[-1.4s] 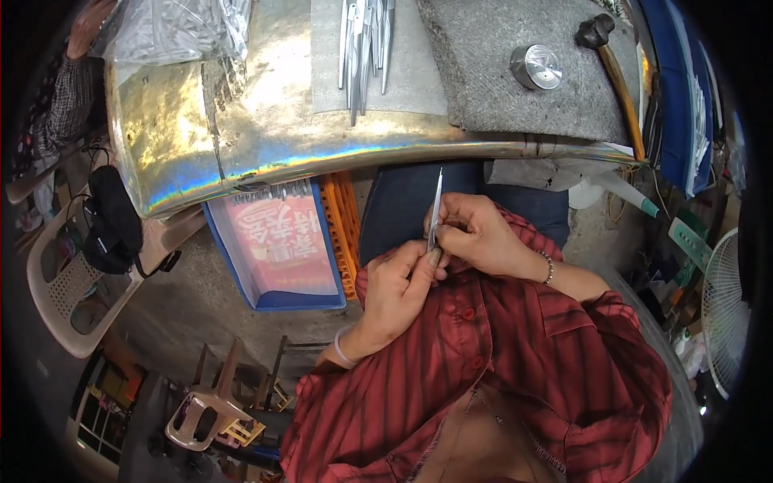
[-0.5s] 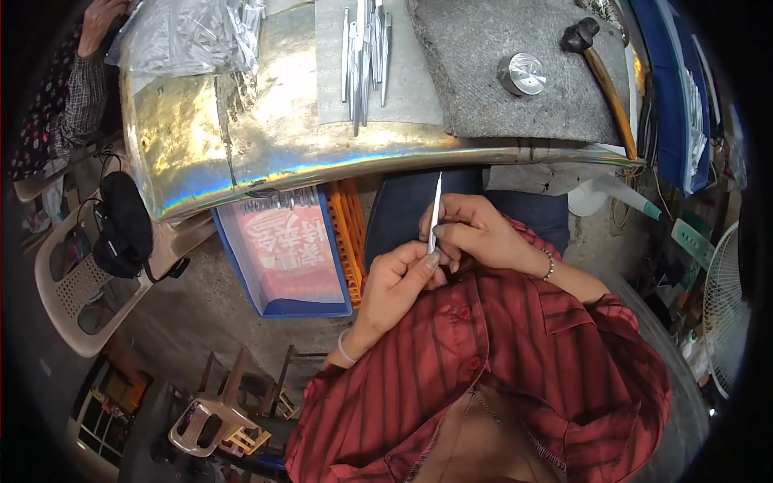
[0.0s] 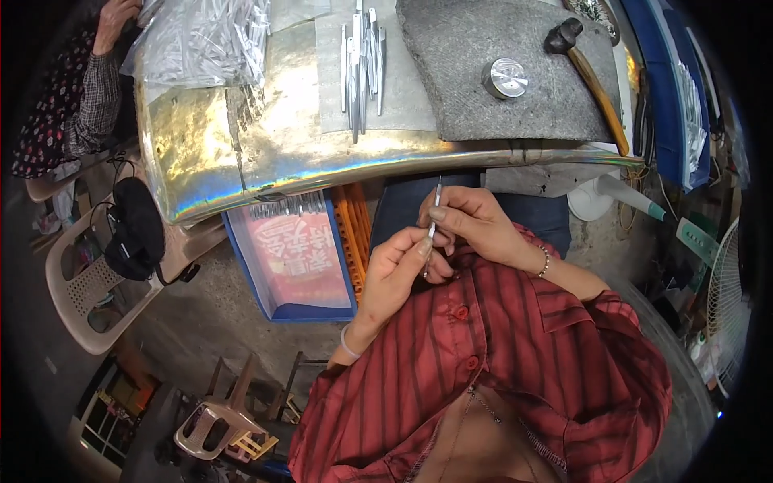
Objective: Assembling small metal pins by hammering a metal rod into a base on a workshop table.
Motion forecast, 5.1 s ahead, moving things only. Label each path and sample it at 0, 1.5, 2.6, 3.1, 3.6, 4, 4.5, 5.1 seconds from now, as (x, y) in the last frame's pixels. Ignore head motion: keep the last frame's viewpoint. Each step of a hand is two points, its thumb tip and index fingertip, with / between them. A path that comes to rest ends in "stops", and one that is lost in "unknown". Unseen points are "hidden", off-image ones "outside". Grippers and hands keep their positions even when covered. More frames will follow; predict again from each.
slim silver metal rod: (432, 227) (435, 216) (447, 208) (451, 193) (461, 190) (462, 194) (460, 195) (454, 193)
left hand: (425, 239)/(443, 242) (433, 226)/(448, 229) (443, 223)/(459, 223) (449, 211)/(464, 213) (457, 207)/(466, 201) (459, 208)/(468, 199) (459, 209)/(470, 209) (450, 206)/(465, 211)
right hand: (436, 210)/(427, 223) (452, 190)/(431, 196) (460, 189)/(445, 192) (465, 176)/(455, 179) (480, 171)/(462, 171) (479, 175)/(468, 177) (475, 168)/(462, 176) (479, 154)/(449, 170)

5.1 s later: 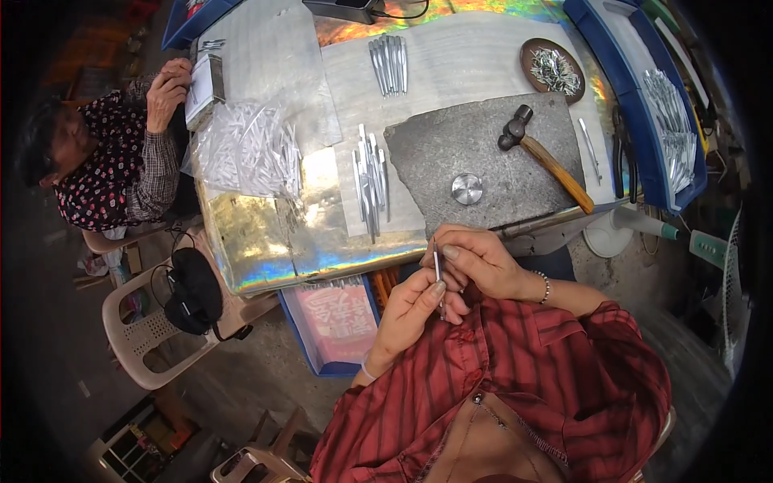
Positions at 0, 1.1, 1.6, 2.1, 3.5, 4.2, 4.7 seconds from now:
slim silver metal rod: (438, 277) (436, 276) (440, 278) (438, 279) (501, 232) stops
wooden-handled ball-peen hammer: (545, 158) (545, 158) (545, 158) (545, 158) (558, 224) (547, 226) (558, 225)
left hand: (437, 285)/(452, 287) (436, 285)/(451, 283) (427, 279)/(451, 280) (408, 274)/(451, 278) (501, 242)/(512, 248) stops
right hand: (450, 249)/(433, 262) (443, 258)/(427, 258) (442, 259)/(426, 254) (438, 257)/(427, 254) (565, 242)/(562, 203) (556, 245)/(550, 206) (561, 244)/(563, 205)

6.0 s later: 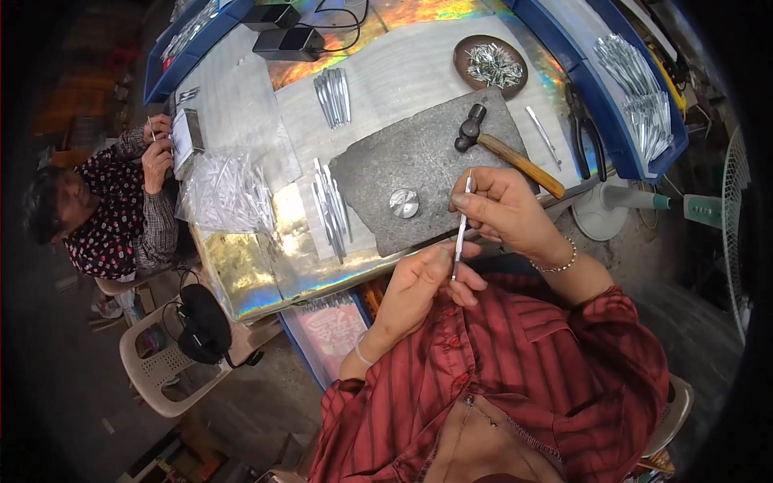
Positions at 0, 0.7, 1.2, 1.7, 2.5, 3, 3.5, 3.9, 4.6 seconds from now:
slim silver metal rod: (461, 229) (452, 235) (465, 236) (460, 207) (455, 216) (451, 228) (433, 205) (342, 185) (318, 115)
left hand: (442, 252)/(474, 250) (450, 266)/(458, 257) (465, 267)/(469, 255) (463, 237)/(471, 231) (460, 240)/(470, 238) (456, 251)/(469, 249) (427, 236)/(435, 213) (320, 176)/(329, 170) (319, 100)/(307, 98)
right hand: (460, 201)/(457, 205) (453, 224)/(445, 221) (469, 212)/(456, 218) (455, 175)/(460, 189) (447, 184)/(452, 195) (442, 195)/(453, 208) (446, 179)/(440, 183) (432, 220)/(417, 200) (452, 223)/(447, 214)

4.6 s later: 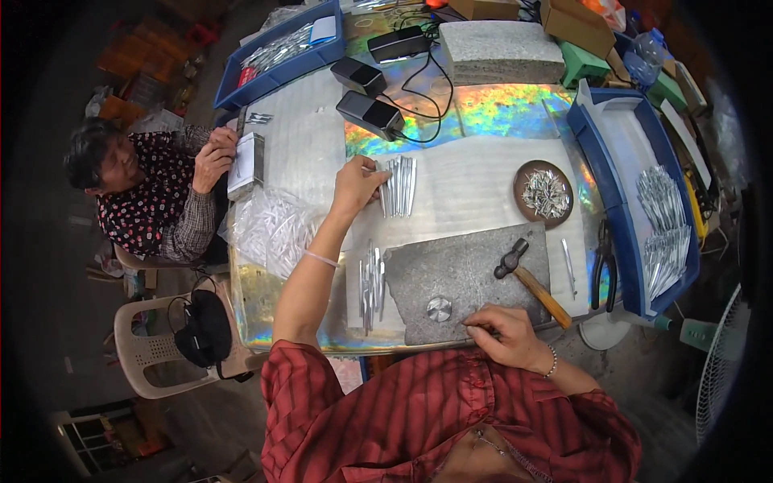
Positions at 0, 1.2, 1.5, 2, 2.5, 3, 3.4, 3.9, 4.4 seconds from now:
slim silver metal rod: hidden hidden hidden hidden hidden (361, 275) (357, 281) (349, 298) (370, 332)
left hand: (386, 176)/(375, 169) (360, 278)/(356, 255) (360, 268)/(355, 252) (361, 271)/(359, 249) (356, 276)/(353, 256) (356, 271)/(353, 254) (352, 272)/(352, 258) (340, 287)/(343, 273) (362, 326)/(370, 292)
right hand: (474, 331)/(473, 323) (472, 329)/(473, 319) (457, 329)/(457, 321) (476, 327)/(476, 318) (471, 325)/(470, 318) (473, 322)/(471, 316) (473, 322)/(472, 318) (479, 322)/(477, 316) (542, 290)/(542, 267)

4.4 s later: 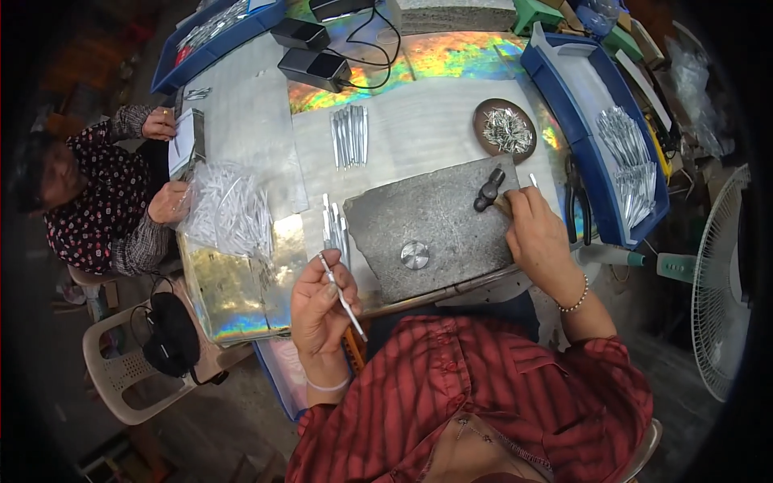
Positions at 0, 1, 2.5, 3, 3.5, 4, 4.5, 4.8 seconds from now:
wooden-handled ball-peen hammer: (507, 209) (514, 156) (469, 236) (459, 259) (459, 270) (459, 272) (450, 277) (461, 262)
slim silver metal rod: (342, 297) (344, 278) (360, 284) (373, 275) (384, 272) (384, 274) (375, 292) (365, 282)
small metal pin: hidden hidden (446, 263) (429, 291) (428, 295) (428, 296) (424, 298) (414, 303)
left hand: (331, 291)/(334, 251) (343, 279)/(343, 263) (378, 293)/(386, 285) (389, 287)/(396, 274) (392, 280)/(401, 270) (397, 285)/(403, 277) (411, 298)/(403, 287) (385, 290)/(387, 285)
right hand: (517, 227)/(513, 201) (514, 131)/(518, 127) (455, 264)/(448, 253) (443, 288)/(436, 277) (438, 295)/(435, 282) (438, 298)/(434, 284) (437, 300)/(434, 286) (444, 277)/(446, 263)

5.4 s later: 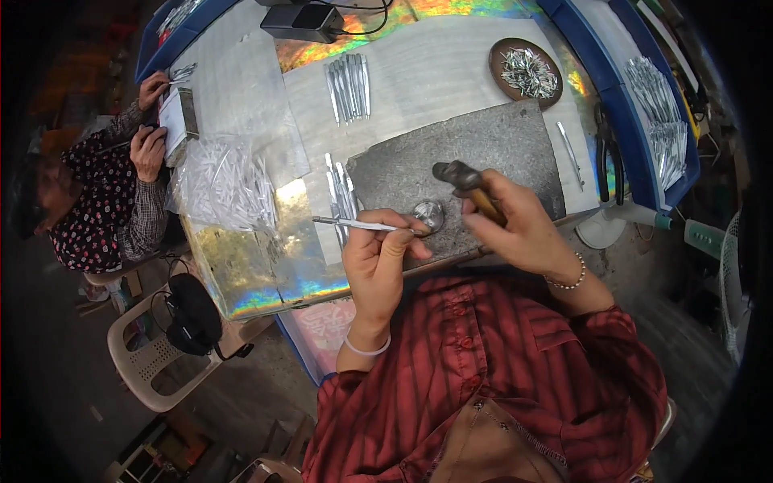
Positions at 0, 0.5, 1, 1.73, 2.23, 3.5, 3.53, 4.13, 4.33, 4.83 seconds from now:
wooden-handled ball-peen hammer: (481, 199) (500, 211) (497, 215) (491, 224) (456, 292) (505, 281) (504, 281) (554, 329) (499, 275) (508, 165)
slim silver metal rod: (364, 225) (379, 233) (379, 236) (432, 257) hidden hidden hidden (440, 234) (419, 231) (347, 222)
small metal pin: (420, 232) hidden hidden hidden hidden hidden hidden hidden hidden (411, 252)
left hand: (404, 228)/(399, 220) (415, 226)/(414, 221) (415, 229)/(412, 223) (429, 234)/(432, 226) (442, 249)/(443, 231) (442, 234)/(439, 227) (441, 234)/(439, 228) (423, 235)/(438, 221) (431, 236)/(439, 226) (381, 235)/(395, 230)
right hand: (468, 222)/(468, 196) (484, 231)/(483, 212) (483, 235)/(484, 214) (479, 250)/(479, 227) (464, 282)/(451, 263) (532, 307)/(515, 253) (533, 307)/(516, 253) (560, 331)/(561, 293) (550, 321)/(531, 271) (531, 194)/(525, 156)

